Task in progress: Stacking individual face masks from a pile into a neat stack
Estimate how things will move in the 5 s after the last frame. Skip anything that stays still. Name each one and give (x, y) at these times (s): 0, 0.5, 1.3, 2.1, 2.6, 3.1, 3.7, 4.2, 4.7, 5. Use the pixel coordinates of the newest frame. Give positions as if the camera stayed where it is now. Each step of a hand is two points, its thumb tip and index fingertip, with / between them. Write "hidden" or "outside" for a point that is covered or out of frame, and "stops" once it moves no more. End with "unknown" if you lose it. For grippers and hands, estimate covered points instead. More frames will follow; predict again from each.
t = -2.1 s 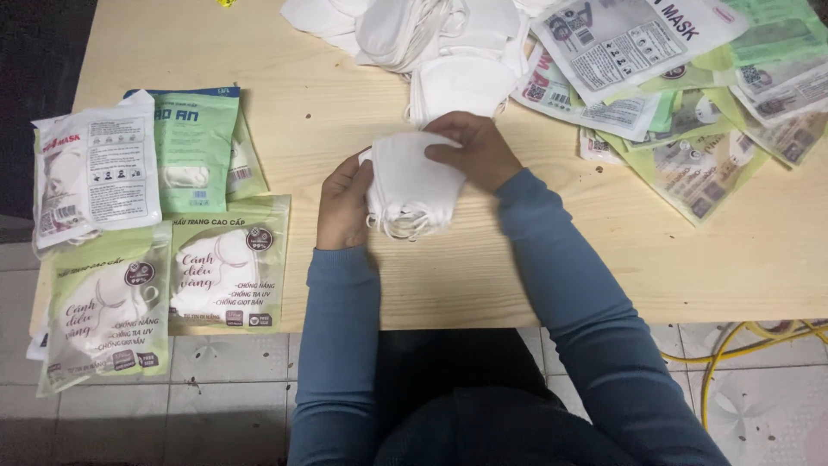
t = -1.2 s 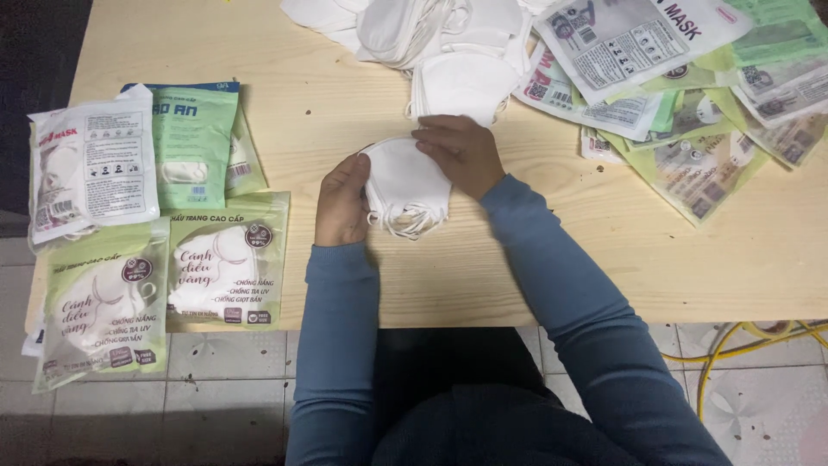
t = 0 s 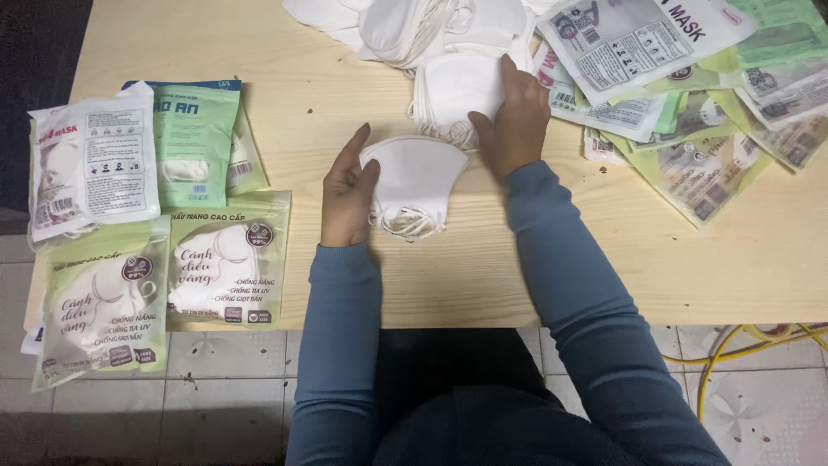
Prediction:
white face mask: (461, 88) (458, 92) (424, 147) (409, 175) (406, 174) (401, 165) hidden hidden hidden hidden
white face mask: hidden hidden (459, 82) (459, 82) (460, 94) (465, 95) (411, 161) stops
left hand: (376, 165)/(363, 130) (380, 168)/(390, 160) (360, 145)/(377, 146) (373, 158)/(382, 167) (365, 161)/(372, 154) (356, 154)/(359, 142) (363, 154)/(370, 139) (366, 153)/(374, 142) (366, 155)/(378, 154) (367, 155)/(380, 151)
right hand: (470, 114)/(507, 57) (484, 104)/(494, 79) (447, 114)/(447, 106) (468, 118)/(505, 55) (489, 100)/(498, 85) (512, 85)/(507, 83) (440, 132)/(439, 122) (434, 129)/(435, 125) (478, 114)/(501, 65) (487, 97)/(492, 98)

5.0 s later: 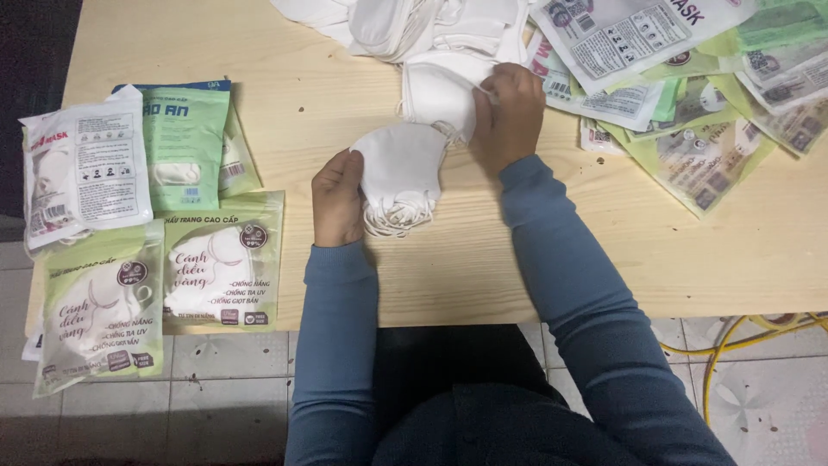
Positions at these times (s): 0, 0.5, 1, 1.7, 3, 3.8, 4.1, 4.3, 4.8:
white face mask: (400, 160) (386, 170) hidden hidden hidden hidden hidden hidden hidden
white face mask: (444, 91) (430, 129) (411, 144) (403, 162) (403, 166) hidden hidden hidden hidden
white face mask: hidden (445, 75) (445, 75) (445, 75) (450, 81) (403, 167) (406, 166) (408, 169) (413, 170)
white face mask: hidden hidden hidden hidden hidden (445, 83) (445, 83) (444, 90) (462, 69)
left hand: (358, 153)/(371, 149) (358, 154)/(372, 150) (357, 156)/(366, 147) (360, 155)/(370, 146) (363, 156)/(374, 152) (363, 151)/(369, 145) (362, 155)/(371, 146) (370, 165)/(352, 130) (377, 169)/(382, 154)
right hand: (478, 90)/(484, 91) (453, 105)/(463, 101) (440, 119)/(442, 115) (446, 102)/(454, 99) (495, 73)/(503, 73) (427, 128)/(428, 123) (470, 104)/(484, 69) (473, 106)/(490, 64) (509, 63)/(522, 62)

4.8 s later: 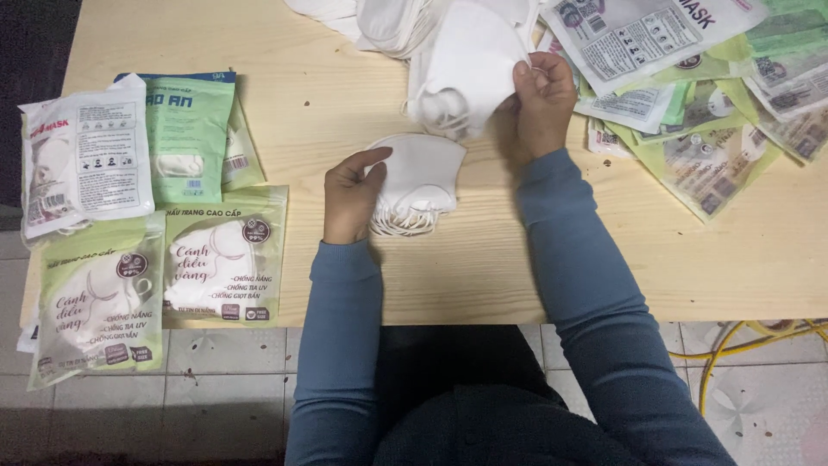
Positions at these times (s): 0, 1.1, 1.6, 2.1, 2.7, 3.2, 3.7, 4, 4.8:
stack of white face masks: (415, 185) (411, 195) (411, 207) (412, 199) (411, 195) (407, 193) (410, 187) (409, 184) (415, 188)
white face mask: (471, 67) (447, 115) (415, 133) (410, 153) (411, 159) (404, 150) (411, 167) (408, 172) (405, 172)
white face mask: hidden hidden (450, 81) (450, 81) (450, 81) (445, 81) (465, 81) (459, 97) (339, 136)
left hand: (381, 166)/(387, 151) (326, 137)/(388, 145) (366, 148)/(380, 151) (369, 155)/(373, 155) (355, 147)/(370, 145) (355, 148)/(362, 138) (368, 151)/(367, 179) (373, 161)/(358, 124) (296, 153)/(291, 141)
right hand: (518, 63)/(531, 62) (462, 112)/(462, 101) (441, 109)/(441, 104) (447, 130)/(447, 119) (446, 123)/(450, 121) (467, 105)/(480, 75) (500, 75)/(501, 76) (498, 77)/(480, 62) (409, 175)/(426, 112)

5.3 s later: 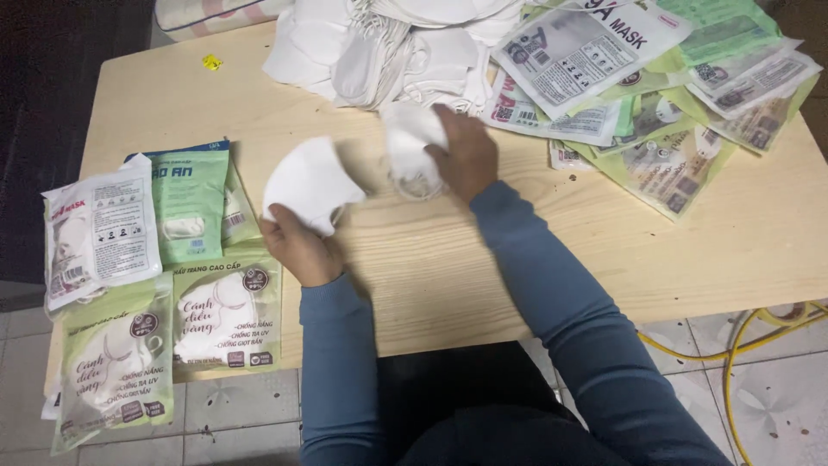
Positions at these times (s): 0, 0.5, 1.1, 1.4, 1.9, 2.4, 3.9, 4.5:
stack of white face masks: (415, 149) (418, 135) (391, 136) stops
white face mask: (414, 136) (419, 128) (387, 191) (383, 197) (382, 196) (362, 193) hidden hidden
white face mask: (312, 183) (367, 192) (373, 207) hidden hidden hidden hidden hidden
white face mask: hidden hidden (415, 122) (415, 122) (415, 122) (412, 134) (377, 200) (366, 196)
left hand: (273, 196)/(278, 193) (324, 189)/(337, 188) (334, 187)/(345, 180) (338, 186)/(350, 176) (342, 192)/(350, 183) (317, 197)/(325, 191) (338, 191)/(348, 182) (327, 191)/(335, 182)
right hand: (428, 147)/(435, 103) (439, 128)/(444, 108) (398, 175)/(403, 167) (389, 179)/(394, 171) (432, 136)/(444, 104) (438, 115)/(442, 111) (440, 138)/(453, 100) (444, 115)/(457, 110)

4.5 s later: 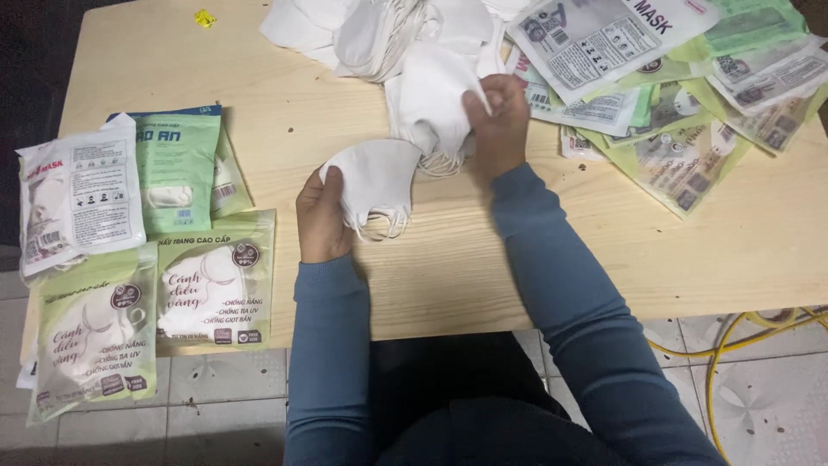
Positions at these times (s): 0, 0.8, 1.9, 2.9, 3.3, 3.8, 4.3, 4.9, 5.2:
white face mask: (437, 93) (380, 180) (380, 181) hidden hidden hidden hidden hidden hidden
white face mask: hidden (436, 101) (431, 111) (383, 181) (389, 185) (393, 185) (390, 182) hidden hidden
white face mask: hidden hidden hidden (433, 102) (433, 102) (428, 113) (434, 112) (390, 181) (391, 183)
left hand: (334, 170)/(342, 160) (343, 167)/(350, 159) (342, 169)/(349, 159) (352, 169)/(355, 158) (357, 180)/(336, 144) (355, 180)/(365, 165) (351, 181)/(358, 164) (356, 164)/(360, 158) (354, 169)/(360, 164)
right hand: (464, 95)/(479, 91) (396, 160)/(400, 136) (474, 96)/(469, 86) (409, 143)/(410, 138) (448, 123)/(471, 82) (461, 105)/(464, 99) (472, 91)/(478, 89) (413, 146)/(414, 142) (439, 117)/(446, 114)

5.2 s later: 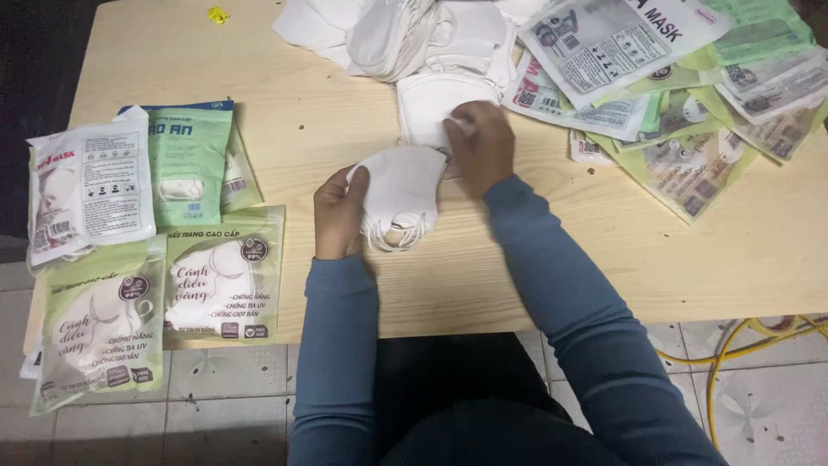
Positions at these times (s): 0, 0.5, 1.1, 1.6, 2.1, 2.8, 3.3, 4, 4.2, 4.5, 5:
white face mask: (437, 101) (437, 111) (415, 162) (404, 182) (406, 181) (402, 180) hidden hidden hidden hidden hidden
white face mask: hidden hidden (445, 101) (445, 101) (445, 101) (461, 85) (407, 174) (406, 178) (406, 178) (409, 179) hidden
white face mask: hidden hidden hidden hidden hidden hidden (441, 102) (441, 102) (439, 106) (444, 108) (408, 168)
left hand: (363, 168)/(369, 163) (366, 168)/(373, 164) (355, 167)/(366, 165) (367, 167)/(374, 165) (367, 169)/(372, 165) (364, 169)/(373, 166) (357, 168)/(368, 168) (371, 175)/(366, 159) (371, 179)/(364, 153) (372, 184)/(378, 169) (362, 165)/(372, 171)
right hand: (448, 119)/(456, 115) (468, 115)/(473, 104) (436, 133)/(439, 123) (420, 151)/(420, 140) (467, 128)/(480, 89) (510, 88)/(511, 90) (439, 138)/(441, 138) (461, 130)/(481, 85) (459, 132)/(481, 88) (489, 101)/(488, 99) (435, 138)/(436, 135)

